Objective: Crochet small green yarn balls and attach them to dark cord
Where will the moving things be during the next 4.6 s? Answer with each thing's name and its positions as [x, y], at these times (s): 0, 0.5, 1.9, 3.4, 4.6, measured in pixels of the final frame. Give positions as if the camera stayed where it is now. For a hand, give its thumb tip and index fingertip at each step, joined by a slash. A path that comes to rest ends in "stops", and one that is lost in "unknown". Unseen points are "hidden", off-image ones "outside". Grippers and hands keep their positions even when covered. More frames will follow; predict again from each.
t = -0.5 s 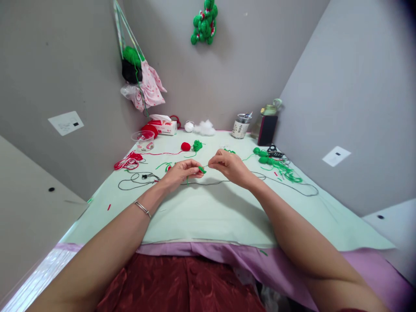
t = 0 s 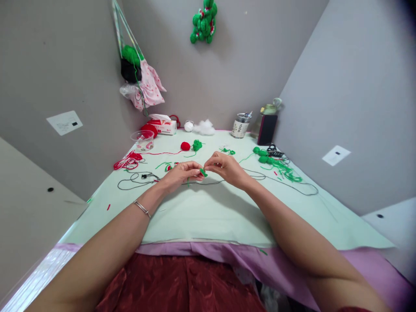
orange thread snips: [229, 163] [229, 163] [229, 163] [229, 163] [221, 157]
right hand: [206, 168]/[205, 170] [203, 170]/[199, 173] [209, 163]/[205, 165] [204, 160]/[204, 164] [226, 157]/[223, 158]

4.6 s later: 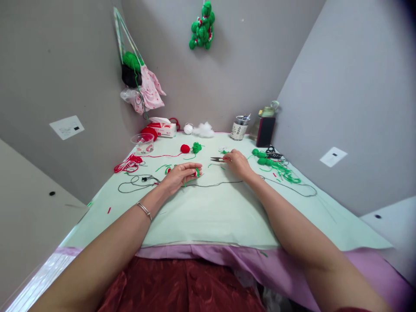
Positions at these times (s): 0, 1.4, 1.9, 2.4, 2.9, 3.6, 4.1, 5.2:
red and green crochet piece: [196, 173] [197, 174] [198, 174] [195, 172] [187, 170] [176, 167] stops
orange thread snips: [221, 159] hidden [228, 167] [223, 166] [219, 165] [227, 166] [235, 168] [235, 168]
long dark cord: [214, 185] [214, 185] [214, 185] [214, 185] [214, 185] [214, 185] [216, 185] [205, 164]
left hand: [198, 170]/[201, 166] [199, 173]/[201, 162] [200, 174]/[202, 164] [198, 172]/[199, 161] [187, 159]/[185, 154] [205, 186]/[204, 184] [202, 178]/[199, 177] [188, 153]/[190, 160]
right hand: [226, 159]/[223, 160] [211, 158]/[210, 168] [204, 173]/[201, 172] [212, 163]/[210, 164] [220, 159]/[218, 161] [212, 161]/[213, 163] [206, 169]/[206, 172] [204, 166]/[206, 168]

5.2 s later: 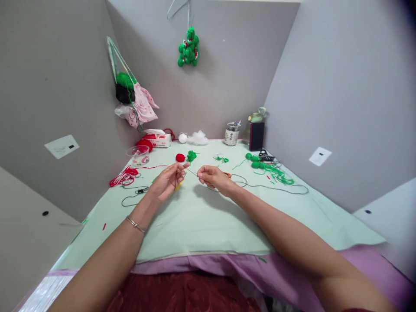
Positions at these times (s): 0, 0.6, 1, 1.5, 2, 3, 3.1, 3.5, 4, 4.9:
long dark cord: [193, 173] [193, 182] [194, 182] [195, 183] [195, 183] [197, 185] [196, 186] [195, 186] stops
left hand: [180, 163]/[182, 169] [191, 176]/[196, 168] [191, 177]/[196, 168] [191, 178]/[196, 168] [192, 179]/[197, 169] [193, 179]/[199, 172] [193, 179]/[199, 173] [192, 179]/[199, 173] [191, 174]/[192, 173] [192, 174]/[187, 179]

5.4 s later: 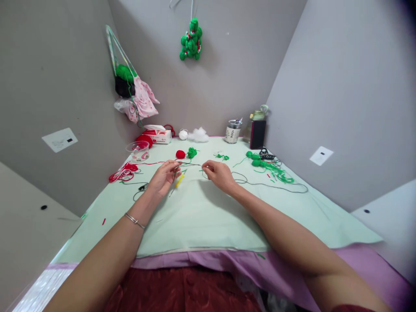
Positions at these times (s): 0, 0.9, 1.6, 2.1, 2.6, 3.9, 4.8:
long dark cord: [192, 165] [189, 158] [185, 163] [182, 160] [185, 159] [186, 179] [205, 157]
left hand: [180, 164]/[177, 164] [149, 152]/[146, 151] [143, 148]/[139, 149] [135, 146]/[134, 146] [144, 162]/[142, 158] [135, 168]/[126, 171] [187, 162]/[179, 171]
right hand: [206, 169]/[202, 171] [212, 164]/[209, 167] [215, 163]/[217, 165] [219, 163]/[219, 164] [220, 160]/[220, 162] [213, 164]/[213, 166] [229, 143]/[233, 147]

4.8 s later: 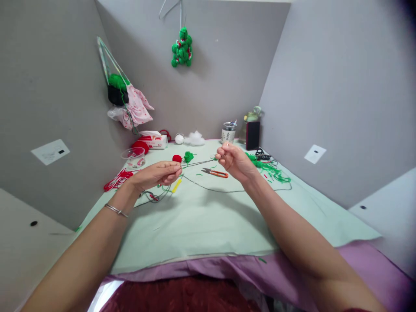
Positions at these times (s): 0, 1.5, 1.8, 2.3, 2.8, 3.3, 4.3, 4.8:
long dark cord: [200, 162] [203, 157] [198, 182] [201, 191] [211, 181] [209, 182] [247, 167] [236, 195]
left hand: [181, 168]/[174, 178] [121, 157]/[117, 165] [161, 163]/[156, 171] [188, 165]/[184, 174] [166, 175]/[165, 180] [157, 167]/[157, 169] [135, 171]/[129, 172] [166, 167]/[167, 173]
right hand: [223, 146]/[227, 150] [287, 142]/[284, 140] [229, 140]/[231, 146] [194, 169]/[196, 174] [215, 152]/[220, 157] [212, 157]/[215, 161] unknown

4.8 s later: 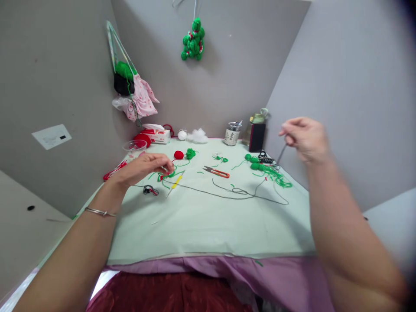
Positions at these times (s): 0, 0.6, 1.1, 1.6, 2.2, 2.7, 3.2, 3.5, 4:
long dark cord: [237, 196] [237, 194] [237, 194] [237, 194] [220, 192] [220, 192] [212, 190] [214, 191] [203, 188]
small green crochet ball: [248, 157] [248, 157] [248, 157] [239, 159] [200, 168] [203, 175] stops
left hand: [169, 162]/[170, 167] [184, 151]/[180, 157] [194, 170]/[193, 171] [190, 169]/[189, 169] [181, 169]/[184, 165] [172, 180]/[173, 182] [191, 179]/[191, 182] [183, 168]/[183, 173] [174, 161]/[174, 165]
right hand: [282, 126]/[287, 127] [243, 151]/[242, 151] [244, 154]/[242, 154] [235, 156]/[234, 157] [202, 165]/[204, 167] [205, 164]/[202, 163] [194, 173]/[197, 179] [198, 169]/[202, 174] [207, 188]/[209, 190]

